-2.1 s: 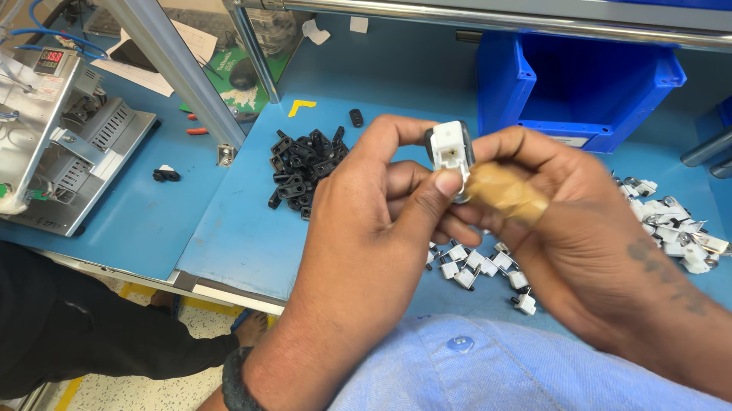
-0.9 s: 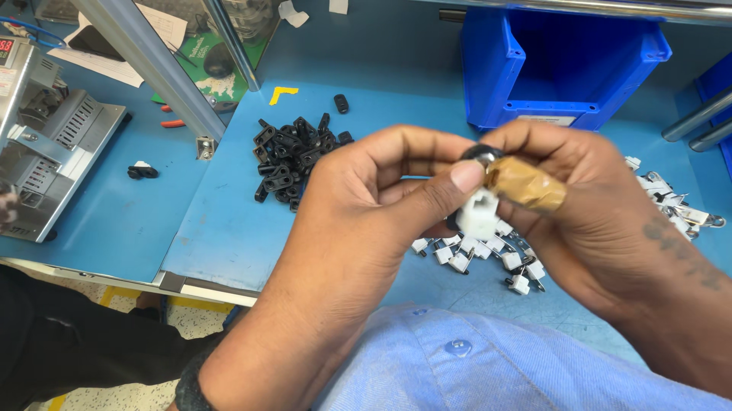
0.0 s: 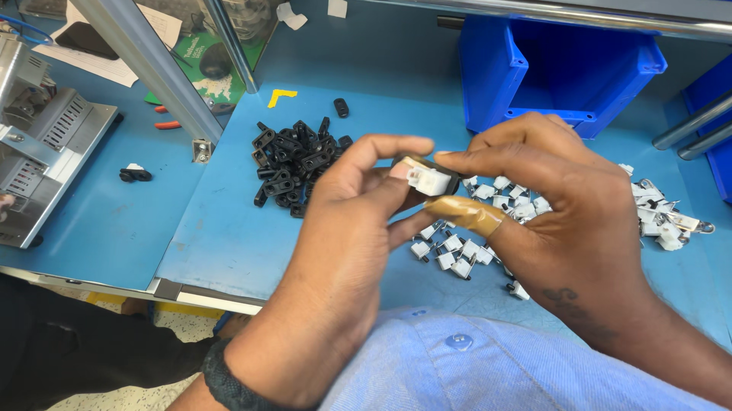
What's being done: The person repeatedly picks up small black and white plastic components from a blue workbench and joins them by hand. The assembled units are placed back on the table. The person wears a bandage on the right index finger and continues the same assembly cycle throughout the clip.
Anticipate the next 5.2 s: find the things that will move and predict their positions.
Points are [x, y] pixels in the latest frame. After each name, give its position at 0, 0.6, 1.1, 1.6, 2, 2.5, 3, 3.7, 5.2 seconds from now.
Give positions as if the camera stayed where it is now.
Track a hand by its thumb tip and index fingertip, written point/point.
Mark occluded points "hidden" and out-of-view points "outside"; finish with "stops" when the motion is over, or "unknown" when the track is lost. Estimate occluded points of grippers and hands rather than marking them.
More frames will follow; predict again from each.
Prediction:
white connector with black base: hidden [172, 201] [185, 224] [210, 210] stops
black oval base: hidden [324, 223] [324, 223] [324, 223] [335, 224] [417, 249] [463, 239] [569, 216] [643, 133]
white connector with metal tab: hidden [520, 272] [520, 272] [520, 272] [520, 272] [562, 289] [565, 267] [572, 212] [584, 120]
left hand: [402, 169]/[423, 156] [180, 217]/[160, 213] [192, 223]/[177, 222] [292, 225]/[294, 211] [357, 232]/[353, 219] [430, 241]/[433, 224] [509, 224]/[511, 213] [600, 196]/[594, 195] [651, 147]/[654, 115]
right hand: [448, 216]/[451, 158] [470, 289]/[470, 277] unknown

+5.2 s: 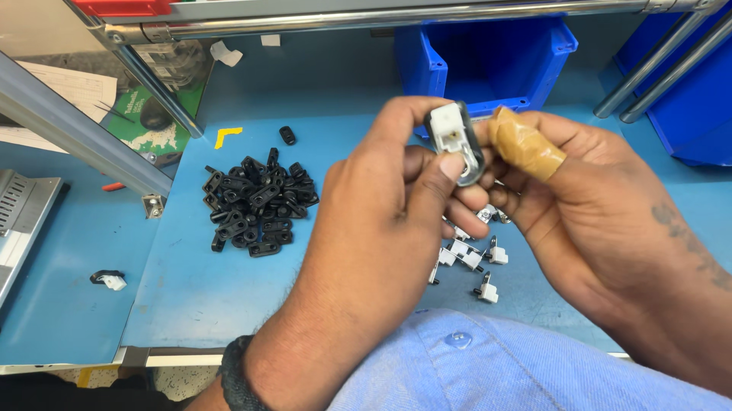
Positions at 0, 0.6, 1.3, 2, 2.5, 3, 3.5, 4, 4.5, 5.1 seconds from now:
black oval base: [467, 143] [420, 149] [454, 174] [309, 164] [245, 188] [95, 275] [102, 260] stops
white connector with metal tab: [450, 128] [439, 140] [454, 232] [306, 206] [221, 189] [111, 260] [106, 268] stops
black oval base: hidden hidden hidden hidden hidden [281, 243] [281, 243] [281, 243] [273, 245] [325, 247]
white connector with metal tab: hidden hidden hidden hidden hidden hidden [367, 251] [367, 251] [376, 250] [328, 243]
left hand: [461, 159]/[466, 125] [459, 168]/[426, 132] [435, 216]/[432, 189] [214, 189]/[244, 184] [119, 195]/[149, 183] [92, 274]/[77, 268] [215, 263]/[213, 243] [250, 281]/[240, 258] [247, 268]/[249, 249] [286, 265]/[282, 257]
right hand: [503, 126]/[465, 145] [492, 171]/[453, 150] [479, 189]/[468, 165] [289, 195]/[288, 198] [154, 234]/[136, 186] [290, 270]/[303, 258] [334, 263]/[325, 250] [361, 261]/[355, 236] [366, 263]/[356, 250] [313, 266]/[305, 249]

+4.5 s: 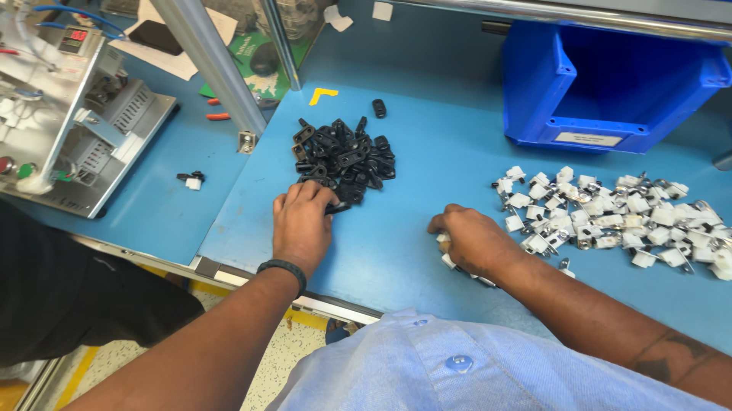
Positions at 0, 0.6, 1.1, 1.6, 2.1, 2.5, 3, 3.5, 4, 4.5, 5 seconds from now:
black oval base: [337, 207] [391, 222] [374, 206] [348, 207] [408, 132] [450, 101] [550, 121] [497, 114] [458, 117] [502, 147] [400, 129]
white connector with metal tab: [443, 239] [407, 217] [386, 203] [356, 186] [392, 94] [463, 100] [555, 113] [491, 85] [465, 82] [495, 199] [385, 172]
left hand: [327, 219]/[334, 202] [383, 224]/[378, 216] [373, 219]/[368, 193] [326, 196]/[331, 173] [363, 146]/[357, 78] [451, 138]/[440, 52] [548, 143]/[569, 73] [503, 116]/[478, 98] [498, 109]/[461, 90] [497, 155]/[503, 144] [392, 122]/[408, 108]
right hand: [442, 247]/[434, 232] [409, 233]/[403, 215] [389, 221]/[379, 195] [364, 206]/[350, 178] [398, 111]/[394, 99] [477, 121]/[473, 88] [593, 107]/[568, 125] [539, 110]/[496, 105] [529, 144]/[476, 109] [528, 161]/[512, 151] [442, 146]/[430, 143]

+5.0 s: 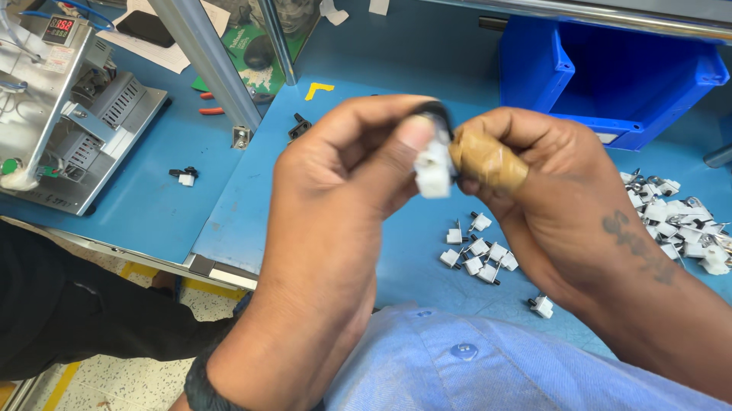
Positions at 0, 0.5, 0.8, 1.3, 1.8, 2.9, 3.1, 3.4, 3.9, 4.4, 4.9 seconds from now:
black oval base: [438, 126] [332, 217] [205, 209] [160, 154] [160, 154] [160, 154] hidden hidden hidden hidden hidden
white connector with metal tab: [432, 171] [343, 209] [221, 196] [153, 149] [153, 149] [153, 149] hidden hidden hidden hidden hidden
black oval base: hidden hidden hidden [308, 181] [408, 206] [424, 101] [409, 117] [401, 124] [347, 109] [294, 85] [299, 85]
white connector with metal tab: hidden hidden hidden [467, 240] [427, 190] [444, 93] [419, 110] [394, 105] [346, 88] [308, 67] [304, 65]
left hand: [417, 118]/[430, 104] [345, 216]/[354, 219] [225, 215]/[215, 206] [300, 184]/[303, 164] [405, 212]/[410, 177] [410, 120]/[397, 59] [393, 131]/[376, 64] [342, 122]/[347, 75] [251, 91]/[247, 76] [153, 41]/outside [160, 27]/[128, 6]
right hand: [462, 143]/[448, 140] [382, 244]/[373, 216] [429, 254]/[425, 246] [458, 238]/[458, 230] [426, 198]/[429, 173] [447, 73]/[433, 59] [420, 107]/[411, 100] [380, 95]/[376, 114] [298, 85]/[292, 92] [246, 70]/[244, 61] [239, 66]/[245, 49]

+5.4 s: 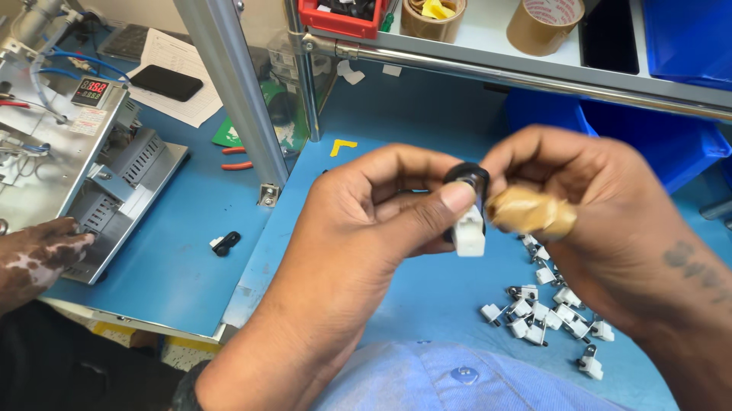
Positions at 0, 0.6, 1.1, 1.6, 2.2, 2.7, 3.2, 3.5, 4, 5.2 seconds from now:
black oval base: [469, 183] [477, 215] [439, 229] [194, 230] [187, 194] [187, 194] [187, 194] [187, 194] hidden hidden
white connector with metal tab: [469, 233] [482, 264] [445, 210] [203, 227] [189, 201] [189, 201] [189, 201] [189, 201] hidden hidden
black oval base: hidden hidden hidden hidden hidden [381, 291] [502, 291] [531, 271] [556, 243] [554, 255]
white connector with metal tab: hidden hidden hidden hidden hidden [523, 325] [528, 289] [560, 268] [600, 230] [542, 245]
left hand: [465, 192]/[467, 184] [569, 266]/[553, 240] [446, 224]/[457, 227] [196, 229]/[189, 226] [334, 256]/[330, 230] [376, 296]/[382, 278] [504, 282]/[508, 270] [543, 273]/[538, 247] [589, 283]/[572, 203] [555, 272]/[543, 219]
right hand: [506, 200]/[489, 180] [577, 268]/[557, 262] [499, 246]/[489, 204] [414, 271]/[412, 251] [474, 320]/[481, 316] [523, 343]/[516, 316] [533, 313]/[526, 291] [566, 285]/[562, 260] [606, 243]/[586, 221] unknown

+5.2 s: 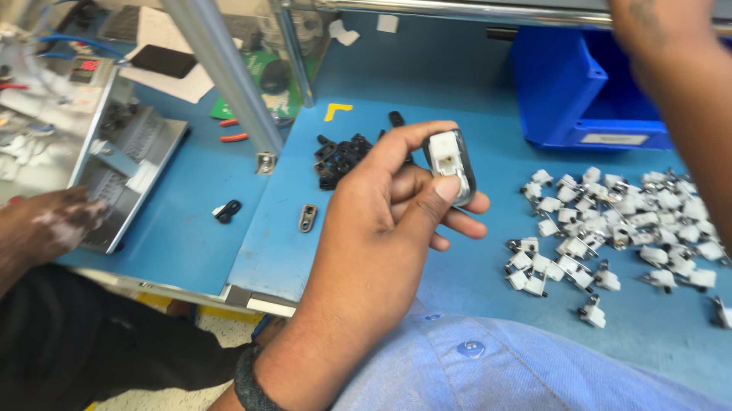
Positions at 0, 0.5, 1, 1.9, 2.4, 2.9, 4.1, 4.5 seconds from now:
black oval base: [457, 166] [349, 185] [368, 177] [513, 184] [590, 156] [683, 167] [583, 193] [450, 168]
white connector with metal tab: [446, 156] [331, 177] [354, 172] [510, 185] [606, 161] [705, 162] [580, 237] [445, 187]
left hand: [451, 179]/[453, 133] [346, 196]/[342, 155] [363, 190]/[365, 148] [509, 207]/[529, 165] [628, 186]/[613, 130] outside [584, 193]/[587, 187] [424, 161]/[437, 154]

